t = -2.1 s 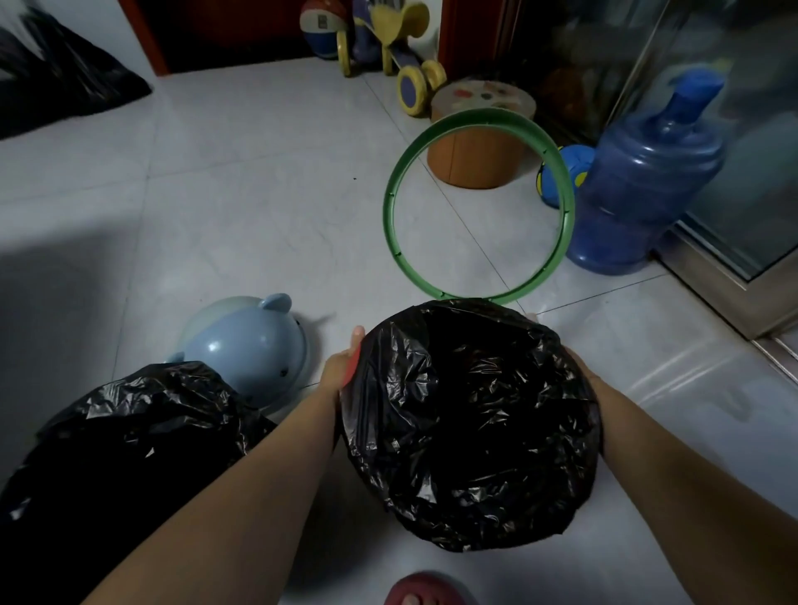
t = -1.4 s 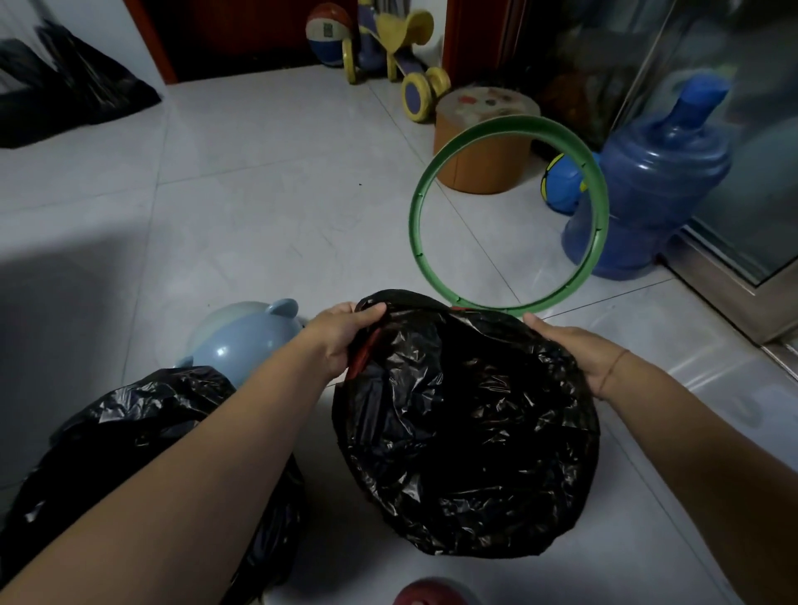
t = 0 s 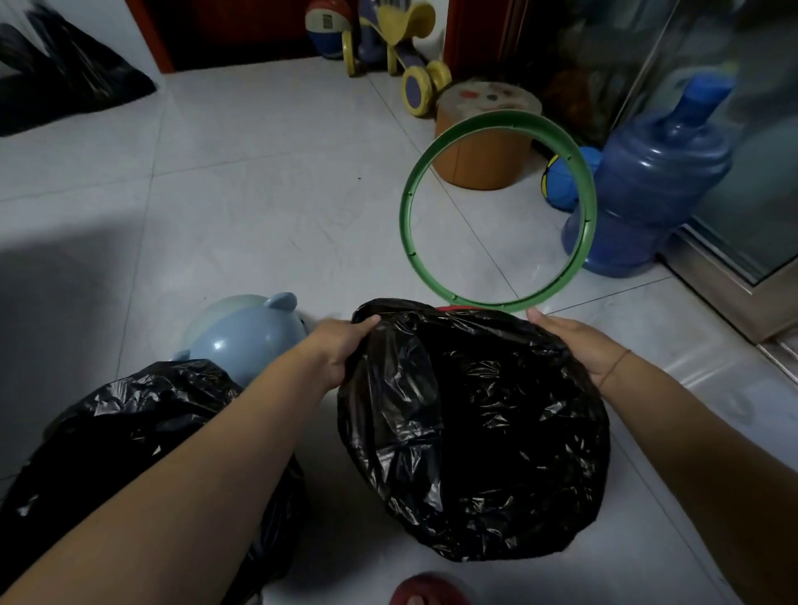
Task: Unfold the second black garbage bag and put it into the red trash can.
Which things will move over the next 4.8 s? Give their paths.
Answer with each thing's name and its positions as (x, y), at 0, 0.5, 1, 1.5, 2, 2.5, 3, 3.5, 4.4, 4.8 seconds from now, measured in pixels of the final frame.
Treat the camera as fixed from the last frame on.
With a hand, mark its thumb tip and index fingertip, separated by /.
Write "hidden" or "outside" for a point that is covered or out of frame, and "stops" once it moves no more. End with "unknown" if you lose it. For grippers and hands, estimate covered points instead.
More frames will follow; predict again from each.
black garbage bag: (474, 427) (468, 428) (477, 432) (491, 435) (477, 433) (475, 430) (478, 426) (479, 428) (474, 427) (473, 435)
left hand: (383, 318)/(388, 334) (379, 344)/(382, 357) (428, 348)/(398, 304) (449, 400)/(429, 353) (451, 488)/(398, 381) (456, 486)/(415, 402) (451, 506)/(400, 460) (449, 507)/(401, 460) (452, 508)/(405, 452) (458, 423)/(447, 350)
right hand: (523, 315)/(505, 327) (522, 321)/(510, 338) (543, 339)/(551, 316) (484, 432)/(445, 416) (469, 473)/(451, 400) (479, 474)/(451, 415) (488, 475)/(462, 456) (466, 474)/(451, 421) (453, 458)/(440, 415) (469, 431)/(457, 349)

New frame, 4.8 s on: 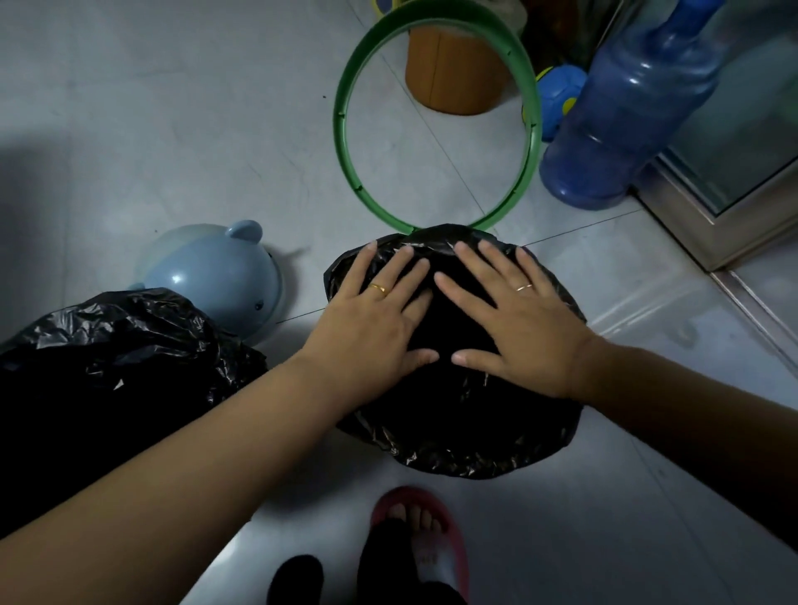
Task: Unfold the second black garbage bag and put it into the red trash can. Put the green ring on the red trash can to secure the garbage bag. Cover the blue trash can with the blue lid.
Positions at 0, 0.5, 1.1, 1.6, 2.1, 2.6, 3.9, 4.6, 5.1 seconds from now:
green plastic ring: (438, 119) (438, 119) (445, 109) (478, 191) (455, 350) (451, 344) (469, 335) stops
blue domed lid with ears: (209, 281) (209, 281) (209, 281) (209, 281) (209, 281) (209, 281) (184, 273) (18, 169) outside
left hand: (440, 342)/(428, 272) (424, 239)/(406, 224) (339, 98)/(334, 123) (266, 128)/(313, 171) (377, 334)/(336, 283) (380, 343)/(327, 284) (126, 298)/(124, 311) outside outside
right hand: (451, 351)/(439, 271) (448, 300)/(445, 263) (546, 83)/(554, 100) (695, 138)/(589, 164) (541, 348)/(582, 298) (532, 341)/(575, 283) (252, 237)/(242, 223) (132, 93)/(127, 80) (79, 195)/(46, 185)

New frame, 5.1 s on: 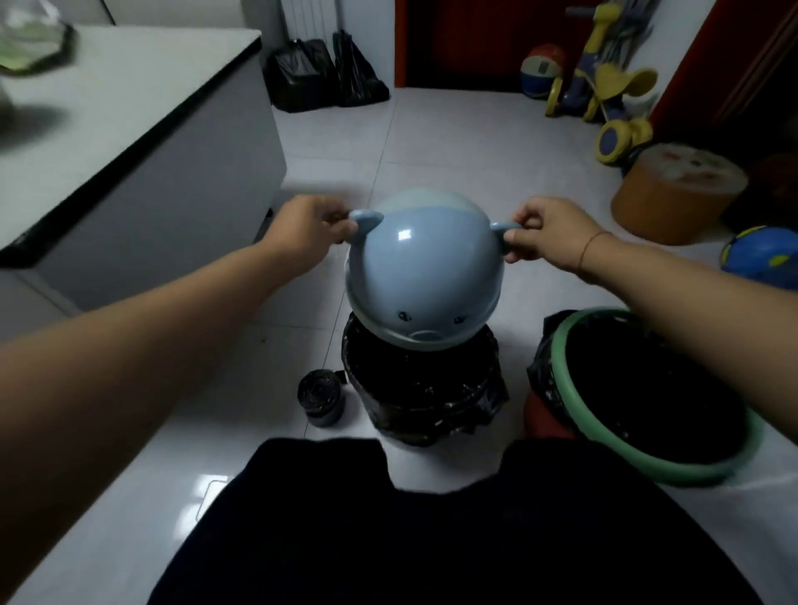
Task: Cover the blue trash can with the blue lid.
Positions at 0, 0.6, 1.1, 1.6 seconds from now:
blue domed lid with ears: (424, 268) (423, 338) stops
left hand: (352, 224)/(351, 226) (353, 295)/(354, 294) (344, 305)/(340, 309) (348, 306)/(340, 286)
right hand: (509, 235)/(516, 230) (499, 307)/(503, 304) (487, 304)/(490, 303) (485, 307)/(490, 296)

